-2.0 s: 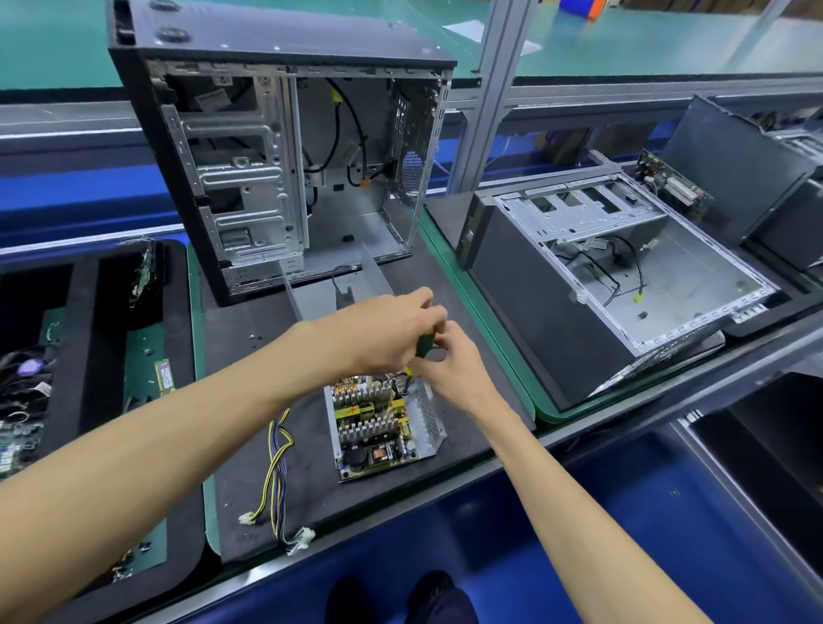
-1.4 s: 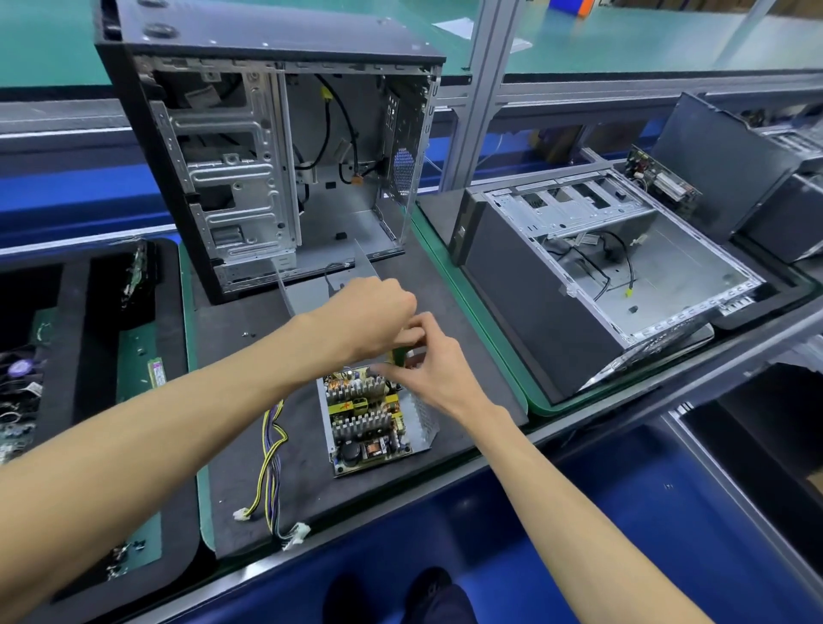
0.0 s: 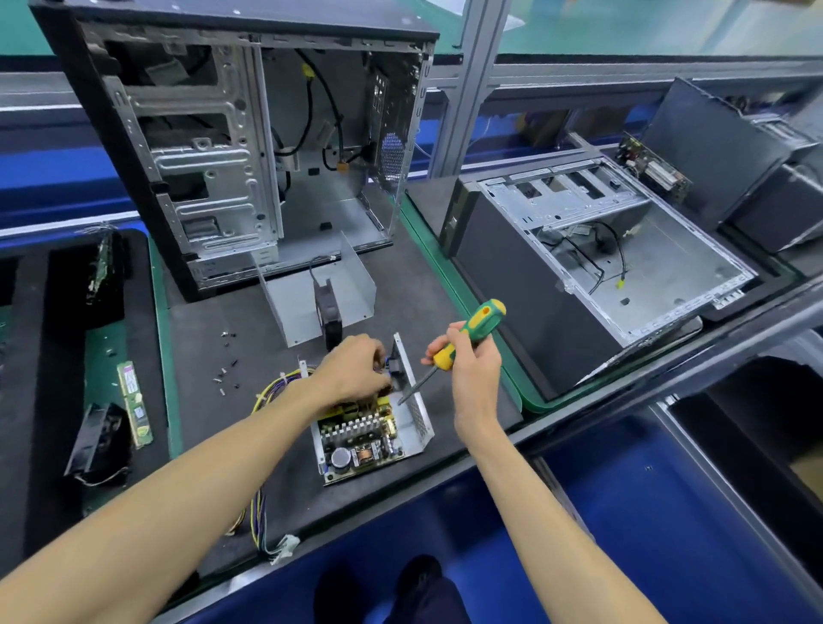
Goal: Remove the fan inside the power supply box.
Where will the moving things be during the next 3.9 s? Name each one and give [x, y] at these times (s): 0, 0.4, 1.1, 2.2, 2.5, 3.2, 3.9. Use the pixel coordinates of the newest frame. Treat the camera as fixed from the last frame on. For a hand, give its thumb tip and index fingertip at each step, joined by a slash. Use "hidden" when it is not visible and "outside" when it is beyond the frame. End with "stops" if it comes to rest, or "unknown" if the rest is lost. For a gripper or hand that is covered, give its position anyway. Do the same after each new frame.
green and yellow screwdriver: [459, 344] [436, 344] [441, 384] [449, 407] [446, 404] [446, 404] [415, 389]
left hand: [383, 376]/[377, 365] [366, 352]/[366, 347] [376, 399]/[378, 393] [359, 415]/[373, 401] [359, 414]/[374, 399] [359, 413]/[372, 399] [409, 373]/[433, 357]
right hand: [449, 332]/[449, 333] [425, 335]/[424, 336] [420, 383]/[428, 382] [430, 406]/[441, 404] [426, 405]/[438, 403] [427, 406]/[439, 403] [391, 402]/[405, 385]

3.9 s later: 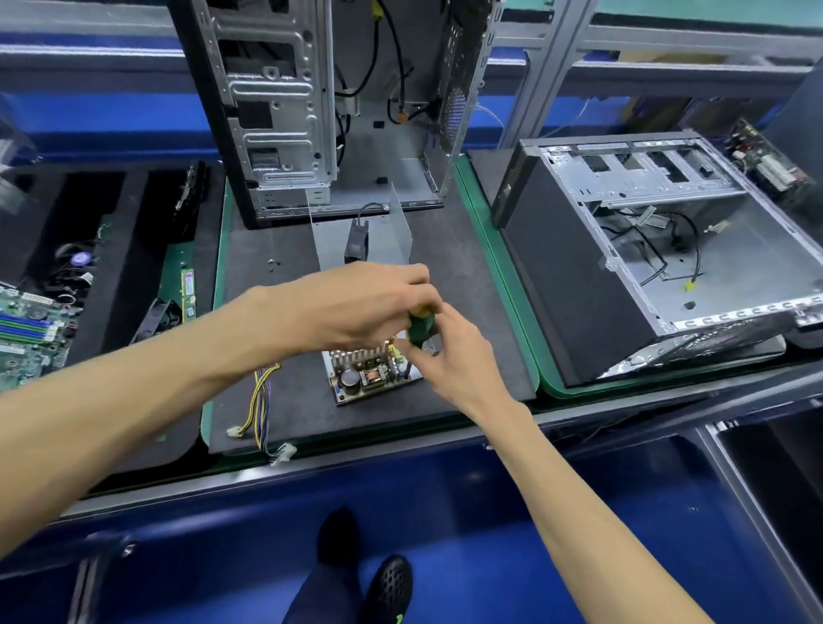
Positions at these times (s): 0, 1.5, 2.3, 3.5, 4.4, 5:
left hand: [412, 309]/[441, 299] [444, 344]/[410, 317] [428, 318]/[435, 308] [359, 300]/[364, 294] [447, 304]/[406, 284] [401, 326]/[419, 303]
right hand: [395, 338]/[413, 327] [385, 341]/[390, 358] [386, 325]/[393, 295] [410, 260]/[398, 325] [395, 345]/[410, 338] [395, 352]/[409, 343]

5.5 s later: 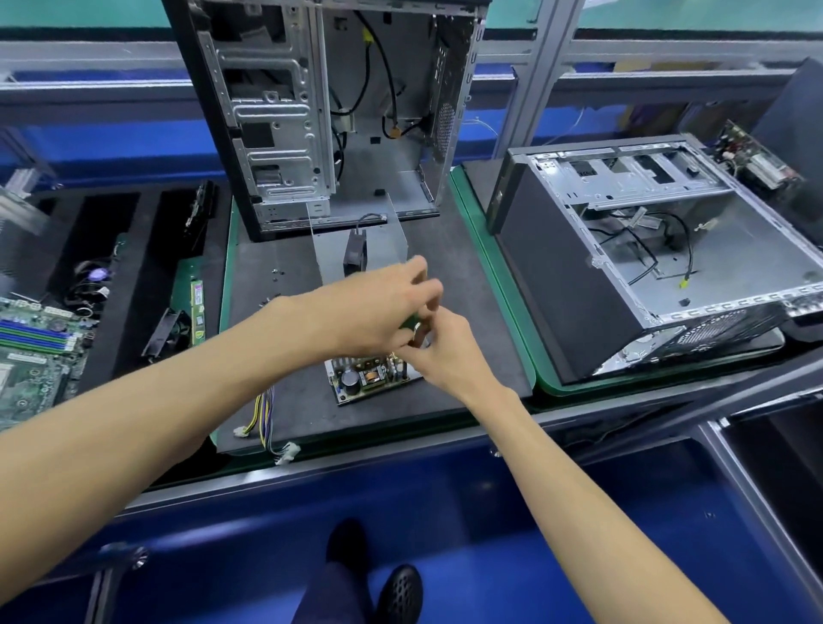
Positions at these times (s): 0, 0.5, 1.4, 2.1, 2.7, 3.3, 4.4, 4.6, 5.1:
green and yellow screwdriver: [411, 322] [409, 340] [415, 332] [494, 353] [485, 310] [321, 240] [375, 342] [371, 351] [373, 358]
open power supply box with circuit board and wires: [369, 363] [369, 363] [369, 363] [365, 337] [370, 345] [370, 345] [365, 332] stops
left hand: [419, 328]/[418, 309] [421, 308]/[395, 295] [419, 310]/[416, 299] [382, 382]/[386, 381] [390, 333]/[389, 332] [275, 308]/[282, 309] [327, 353]/[335, 390] stops
right hand: [392, 343]/[404, 335] [385, 346]/[386, 343] [406, 345]/[402, 332] [482, 345]/[478, 356] [472, 301]/[469, 301] [308, 241]/[308, 241] [356, 343]/[359, 344] [351, 351]/[355, 353] [351, 361]/[357, 361]

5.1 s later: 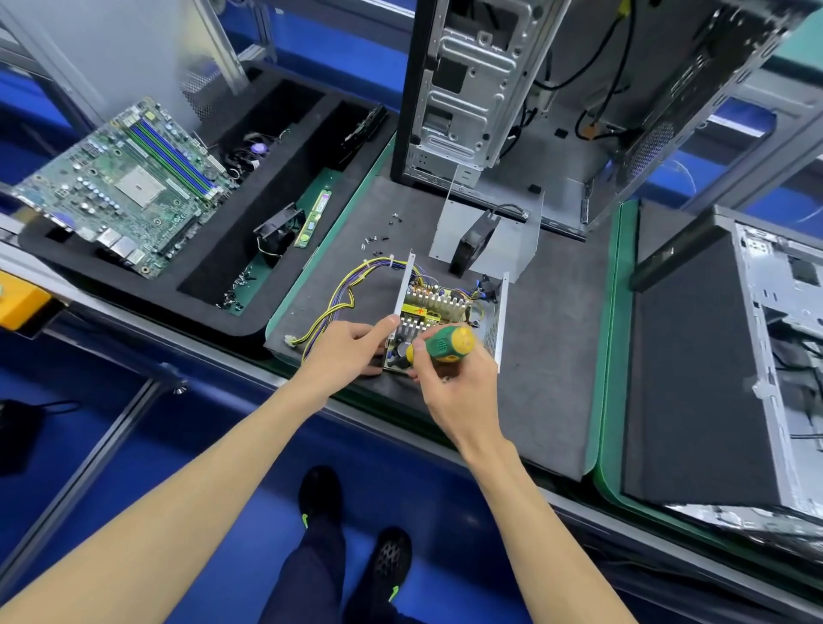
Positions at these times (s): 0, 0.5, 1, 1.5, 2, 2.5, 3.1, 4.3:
green and yellow screwdriver: [438, 346] [424, 327] [419, 318] [418, 307] [408, 319] [453, 332] [440, 359] [446, 368]
left hand: [396, 315]/[383, 347] [396, 314]/[392, 352] [415, 324]/[445, 294] [435, 315]/[437, 283] [413, 311]/[421, 298] [354, 346]/[354, 343] [366, 382]/[367, 377] [375, 381]/[380, 361]
right hand: [416, 336]/[422, 339] [401, 331]/[411, 335] [395, 332]/[409, 324] [393, 324]/[400, 325] [390, 335]/[395, 336] [430, 335]/[438, 334] [417, 357]/[426, 350] [428, 363]/[432, 354]

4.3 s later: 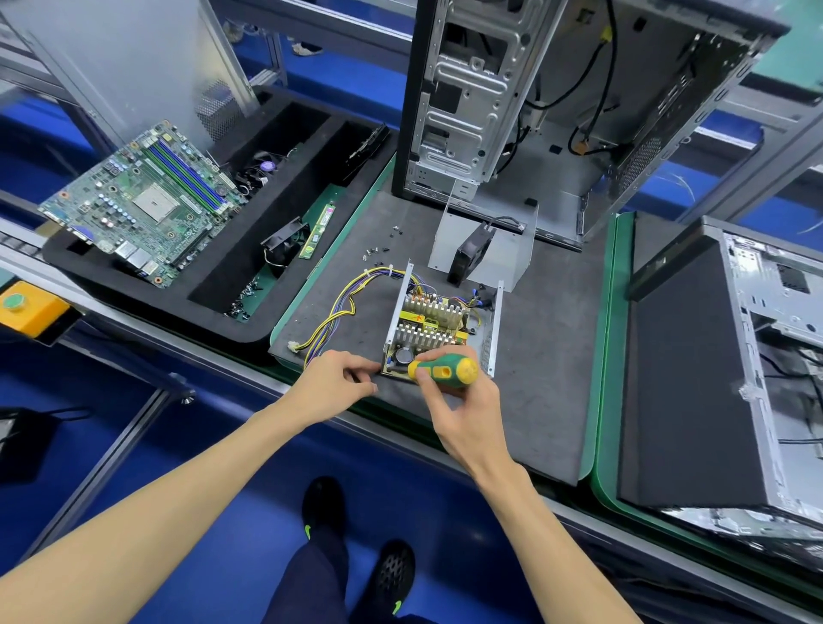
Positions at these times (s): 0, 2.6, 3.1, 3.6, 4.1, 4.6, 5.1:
green and yellow screwdriver: [440, 371] [425, 347] [421, 333] [420, 336] [434, 350] [431, 346] [419, 349]
left hand: [374, 386]/[380, 367] [451, 355]/[417, 312] [447, 348]/[403, 310] [456, 325]/[418, 298] [430, 350]/[461, 337] [429, 336]/[447, 325] [468, 338]/[410, 309]
right hand: [422, 365]/[427, 357] [395, 366]/[406, 363] [388, 357]/[411, 353] [386, 349]/[394, 342] [406, 360]/[410, 353] [400, 357]/[409, 350] [391, 356]/[397, 358]

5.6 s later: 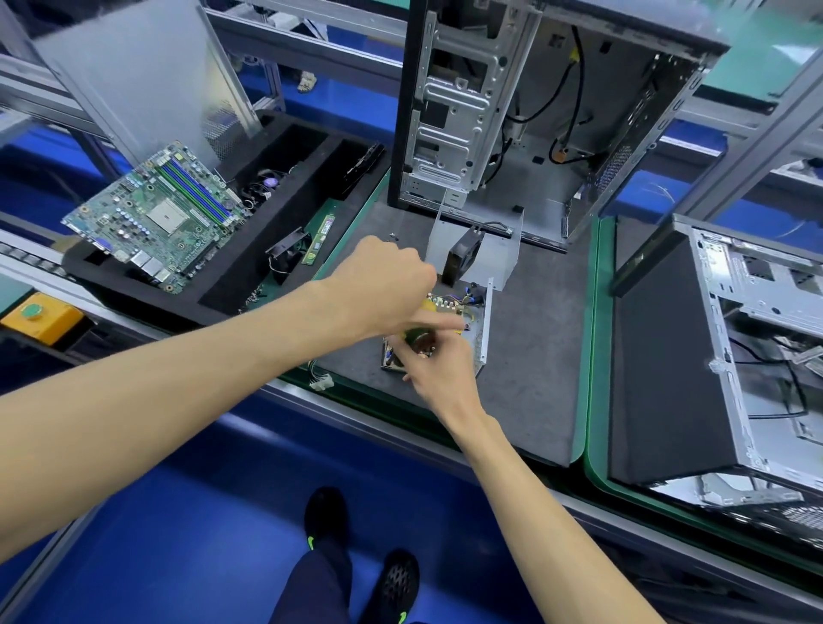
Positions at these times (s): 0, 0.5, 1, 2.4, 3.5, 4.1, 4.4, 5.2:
green and yellow screwdriver: [418, 329] [428, 336] [442, 339] [524, 252] [506, 288] [495, 298] [494, 301] [483, 295]
open power supply box with circuit board and wires: [440, 323] [440, 323] [440, 323] [440, 323] [434, 341] stops
left hand: [464, 320]/[405, 287] [432, 247]/[377, 283] [368, 268]/[357, 302] [414, 228]/[417, 237] [475, 312]/[477, 294] [467, 305]/[467, 296] stops
right hand: [394, 332]/[403, 345] [404, 342]/[406, 342] [421, 340]/[420, 336] [514, 248]/[506, 244] [487, 283]/[495, 280] [478, 296]/[487, 290] [477, 300]/[486, 290] [469, 292]/[476, 283]

